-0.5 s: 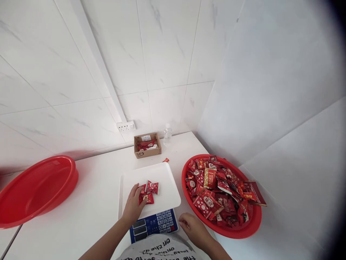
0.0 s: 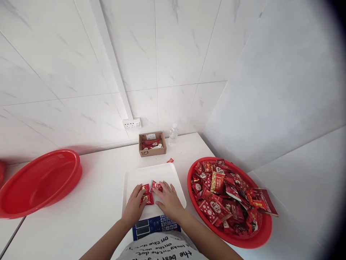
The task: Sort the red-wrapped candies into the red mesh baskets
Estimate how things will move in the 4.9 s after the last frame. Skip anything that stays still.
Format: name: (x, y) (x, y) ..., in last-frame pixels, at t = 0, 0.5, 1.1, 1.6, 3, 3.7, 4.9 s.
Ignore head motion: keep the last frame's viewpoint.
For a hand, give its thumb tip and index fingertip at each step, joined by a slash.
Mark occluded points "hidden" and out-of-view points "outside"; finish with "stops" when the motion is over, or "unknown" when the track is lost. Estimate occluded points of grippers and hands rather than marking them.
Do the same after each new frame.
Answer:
red candy packet with gold label: (145, 188) (146, 188) (145, 187) (143, 187) (157, 218) (158, 216) (158, 215)
red candy packet with white pattern: (157, 187) (159, 187) (163, 188) (163, 190) (165, 194) stops
left hand: (145, 198)/(147, 192) (145, 197)/(149, 192) (142, 190)/(146, 182) (140, 189)/(144, 184) (156, 215)/(154, 231) (157, 216)/(154, 234) (155, 212)/(157, 225)
right hand: (157, 202)/(153, 189) (163, 193)/(156, 189) (167, 197)/(160, 191) (167, 200)/(160, 191) (159, 210)/(160, 224) (160, 211)/(160, 225) (158, 212)/(156, 225)

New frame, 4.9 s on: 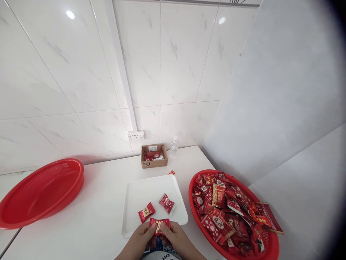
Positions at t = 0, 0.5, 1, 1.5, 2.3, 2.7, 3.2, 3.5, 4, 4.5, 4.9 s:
red candy packet with gold label: (160, 227) (160, 227) (160, 223) (159, 221) (159, 222) (159, 223) (158, 223) (142, 201) (140, 203) (143, 204) (141, 206)
red candy packet with gold label: (146, 212) (146, 212) (146, 212) (146, 212) (146, 212) (146, 212) (146, 212) (146, 212) (146, 212) (150, 216) (145, 221)
red candy packet with white pattern: (167, 204) (167, 204) (167, 204) (167, 204) (167, 204) (167, 204) (167, 204) (167, 204) (166, 203) (167, 205) (162, 208)
left hand: (157, 222)/(158, 237) (157, 221)/(159, 236) (157, 221)/(158, 232) (157, 219)/(156, 230) (157, 220)/(156, 232) (156, 220)/(155, 232) (154, 217)/(153, 229) (141, 202)/(142, 209) (137, 203)/(136, 210) (149, 220)/(154, 211) (142, 224)/(141, 207)
right hand: (161, 221)/(158, 237) (160, 220)/(155, 235) (161, 218)/(155, 233) (160, 217)/(158, 230) (161, 218)/(157, 230) (161, 219)/(157, 231) (160, 219)/(158, 231) (171, 211)/(169, 210) (167, 211)/(167, 198) (169, 212)/(167, 198) (162, 213)/(160, 200)

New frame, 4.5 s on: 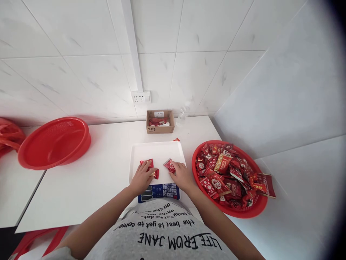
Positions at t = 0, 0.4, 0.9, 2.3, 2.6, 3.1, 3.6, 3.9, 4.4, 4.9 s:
red candy packet with gold label: (154, 173) (149, 177) (145, 181) (155, 171) stops
red candy packet with white pattern: (170, 166) (165, 168) (154, 171) (161, 164) stops
left hand: (152, 176)/(157, 170) (147, 178)/(145, 165) (141, 182)/(139, 168) (149, 175)/(149, 163) (159, 167)/(161, 158) (144, 179)/(144, 165) unknown
right hand: (171, 172)/(170, 161) (164, 172)/(164, 162) (158, 179)/(157, 168) (177, 214)/(172, 208) (190, 201)/(184, 195) (204, 168)/(200, 162) (206, 155)/(210, 150) (206, 161)/(205, 153) (204, 170)/(199, 167) (202, 166)/(200, 167)

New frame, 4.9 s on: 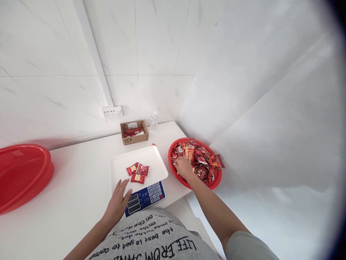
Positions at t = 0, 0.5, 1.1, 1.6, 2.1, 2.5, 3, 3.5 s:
small orange and red candy: hidden (176, 159) (151, 169) (146, 173) stops
red mesh basket: (16, 176) (16, 176) (16, 176) (16, 176) outside outside outside (18, 151)
stack of red mesh baskets: (19, 181) (19, 181) (19, 181) (19, 181) outside outside outside outside
left hand: (129, 190)/(129, 180) (126, 193)/(127, 184) (132, 187)/(130, 176) (131, 178)/(128, 168) (28, 196)/(19, 193) (20, 205)/(18, 212) outside/(1, 199) (26, 181)/(39, 173)
right hand: (176, 162)/(175, 164) (181, 158)/(179, 159) (153, 171)/(154, 163) (148, 179)/(146, 169) (158, 184)/(156, 179) (152, 186)/(149, 181) (151, 185)/(148, 181) (153, 183)/(150, 180)

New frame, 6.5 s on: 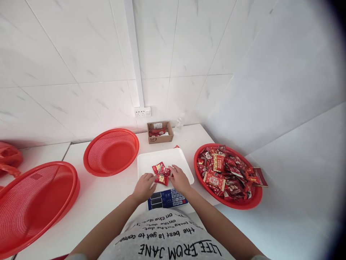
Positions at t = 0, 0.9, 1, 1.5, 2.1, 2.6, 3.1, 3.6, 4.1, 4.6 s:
red candy packet with gold label: (158, 168) (158, 168) (158, 168) (158, 168) (158, 168) (158, 166) (133, 155) (111, 156) stops
red candy packet with gold label: (162, 179) (120, 159) (127, 162) stops
red candy packet with white pattern: (166, 172) (172, 172) (171, 174) (154, 185) (143, 179) (130, 153) stops
small orange and red candy: hidden (178, 175) (178, 176) (170, 183) (146, 170) (117, 148) stops
left hand: (155, 184)/(157, 178) (126, 158)/(117, 156) (139, 164)/(131, 160) (157, 182)/(156, 178) (144, 166)/(145, 170) (157, 165)/(155, 160) (138, 160)/(138, 153) (139, 177)/(136, 168) (146, 176)/(143, 168) (143, 178)/(142, 170)
right hand: (171, 176)/(168, 167) (176, 177)/(175, 172) (175, 177)/(173, 174) (171, 182)/(170, 179) (168, 186)/(166, 182) (171, 187)/(169, 183) (176, 190)/(172, 187) (206, 180)/(203, 174) (203, 173)/(198, 163) (203, 169)/(201, 169)

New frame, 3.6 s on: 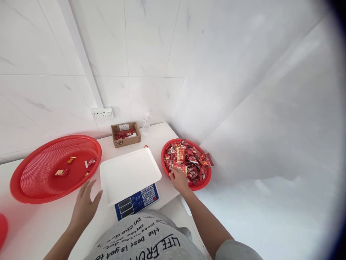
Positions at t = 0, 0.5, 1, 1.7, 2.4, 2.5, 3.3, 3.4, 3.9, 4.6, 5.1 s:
red candy packet with white dots: hidden hidden hidden (152, 163) (114, 175) (116, 174) (119, 161) (120, 162) (127, 165) stops
dark red and gold candy packet: hidden hidden hidden hidden (119, 179) (121, 181) (123, 186) stops
red candy packet with round white emblem: hidden hidden hidden (160, 166) (140, 174) (140, 173) (142, 172) stops
left hand: (100, 190)/(97, 179) (109, 186)/(107, 177) (107, 188)/(105, 181) (127, 180)/(126, 173) (118, 174)/(118, 173) (118, 176)/(118, 172) (121, 178)/(120, 165) (122, 175)/(120, 162) (130, 182)/(130, 171) (119, 194)/(120, 187) (119, 194)/(121, 188)
right hand: (171, 173)/(170, 168) (170, 168)/(165, 160) (170, 164)/(168, 164) (157, 159)/(156, 158) (139, 169)/(140, 167) (139, 169)/(140, 164) (141, 186)/(136, 179) (145, 186)/(140, 178) (172, 180)/(171, 175) (173, 173)/(173, 172) (176, 167)/(175, 168)

